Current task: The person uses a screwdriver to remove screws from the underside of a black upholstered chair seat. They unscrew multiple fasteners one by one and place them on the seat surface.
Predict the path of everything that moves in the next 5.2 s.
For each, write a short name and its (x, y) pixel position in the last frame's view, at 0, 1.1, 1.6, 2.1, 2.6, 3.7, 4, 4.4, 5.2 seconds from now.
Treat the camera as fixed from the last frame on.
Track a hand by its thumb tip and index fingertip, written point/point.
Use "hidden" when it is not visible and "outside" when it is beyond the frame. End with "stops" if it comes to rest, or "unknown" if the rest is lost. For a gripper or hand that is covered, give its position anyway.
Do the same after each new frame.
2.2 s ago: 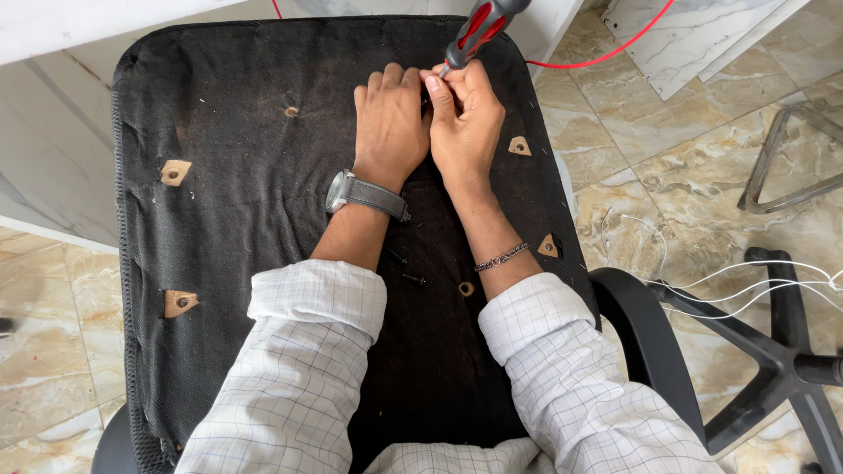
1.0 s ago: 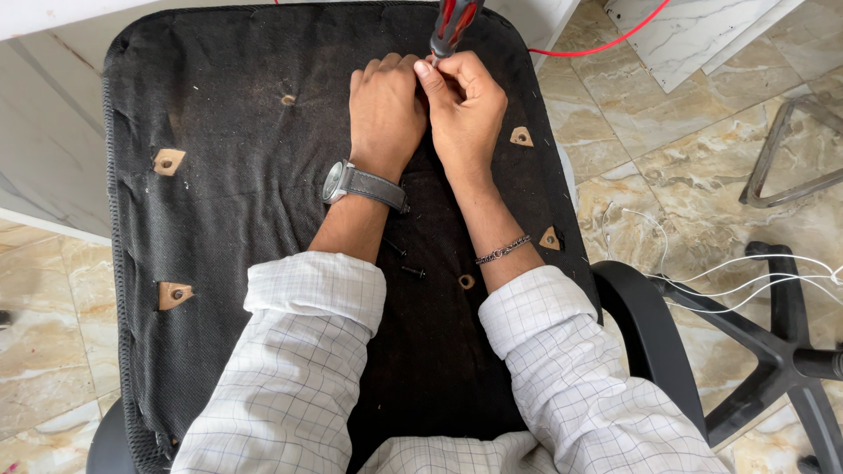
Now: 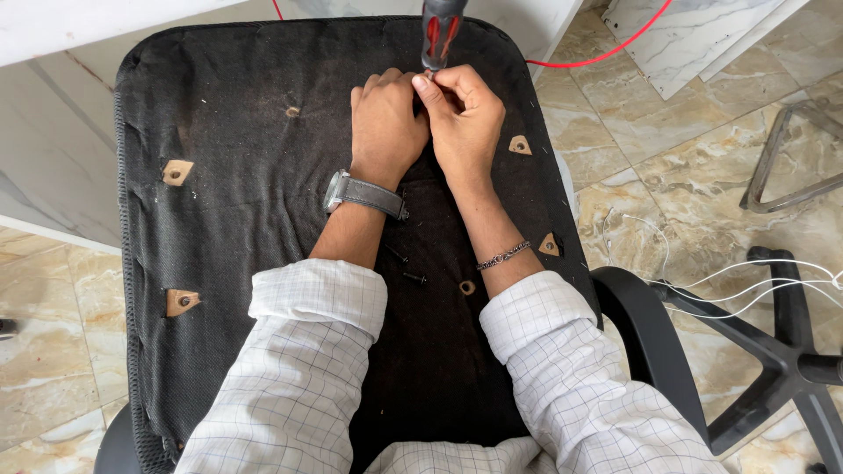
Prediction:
red and grey screwdriver: (437, 41) (446, 40) (440, 44) (452, 42) (465, 43) (448, 45) (455, 42) (458, 47) (439, 45)

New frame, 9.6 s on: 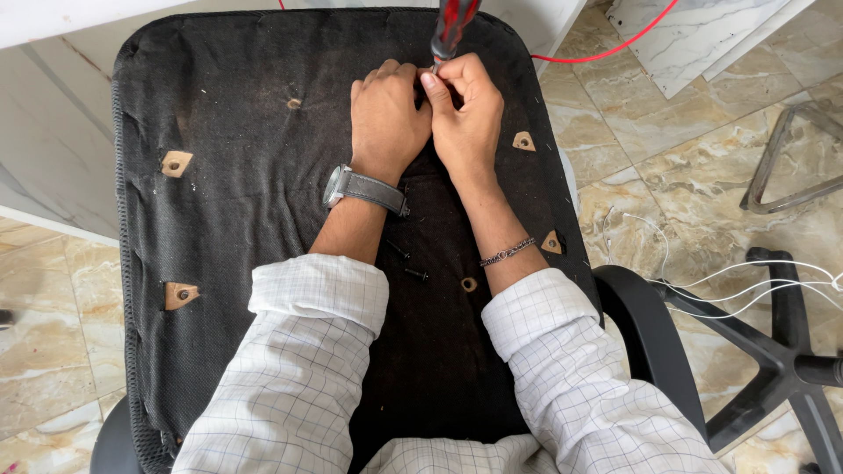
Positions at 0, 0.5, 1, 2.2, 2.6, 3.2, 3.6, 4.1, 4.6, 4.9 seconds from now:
red and grey screwdriver: (448, 33) (448, 31) (456, 36) (455, 36) (466, 39) (465, 35) (465, 38) (483, 34) (496, 38) (484, 37)
right hand: (425, 72)/(433, 78) (426, 74)/(432, 75) (427, 73)/(435, 78) (431, 73)/(425, 71) (425, 72)/(436, 75) (430, 67)/(440, 73) (426, 69)/(437, 87) (441, 66)/(445, 68) (454, 60)/(456, 57) (442, 62)/(445, 58)

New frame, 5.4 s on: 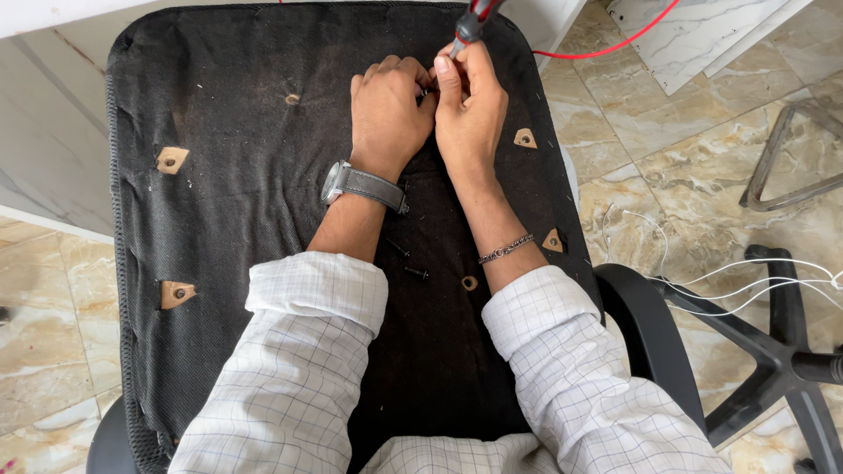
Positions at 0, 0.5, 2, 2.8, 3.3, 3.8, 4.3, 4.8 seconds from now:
red and grey screwdriver: (469, 28) (453, 25) (454, 30) (466, 33) (454, 30) (420, 34) (446, 31) (441, 37)
right hand: (438, 55)/(439, 65) (430, 61)/(436, 39) (433, 63)/(433, 60) (429, 61)/(430, 66) (425, 57)/(438, 64) (417, 66)/(422, 65) (425, 65)/(430, 73) (420, 67)/(435, 75)

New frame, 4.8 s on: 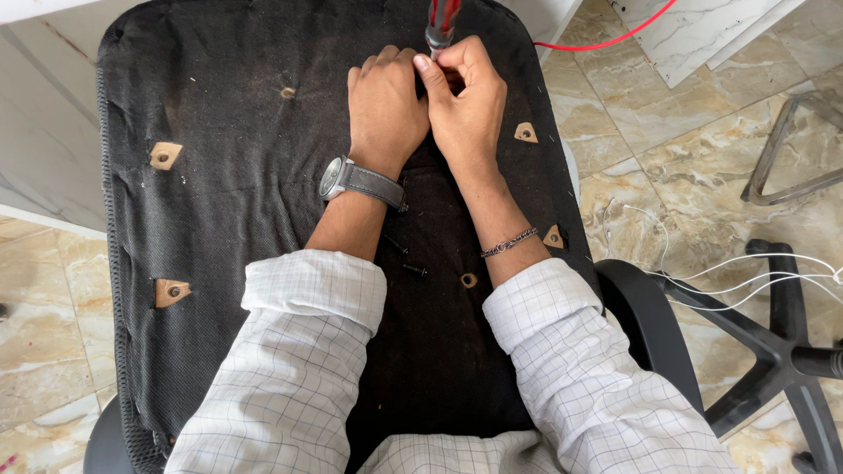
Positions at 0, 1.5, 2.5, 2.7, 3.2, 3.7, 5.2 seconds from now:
red and grey screwdriver: (440, 28) (440, 26) (482, 28) (481, 28) (492, 28) (493, 27) (500, 29)
right hand: (419, 58)/(434, 67) (423, 58)/(429, 60) (446, 46)/(447, 47) (443, 46)/(446, 48) (452, 44)/(456, 46) (455, 42)/(458, 44) (463, 43)/(463, 43)

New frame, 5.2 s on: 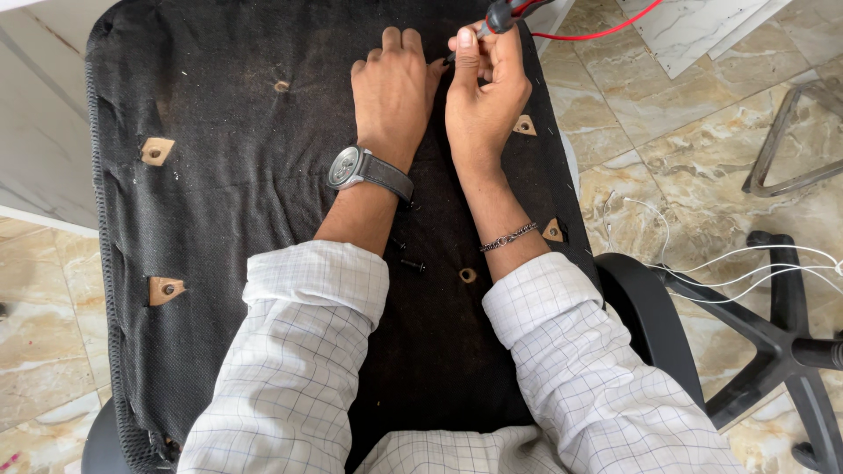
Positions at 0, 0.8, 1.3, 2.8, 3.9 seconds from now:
red and grey screwdriver: (499, 18) (472, 16) (457, 16) (446, 19) (458, 19)
left hand: (441, 65)/(405, 59) (425, 84)/(426, 71) (429, 78)/(423, 72) stops
right hand: (462, 33)/(462, 33) (436, 39)/(440, 40) (429, 39)/(442, 49) (426, 47)/(426, 47) (435, 40)/(434, 49)

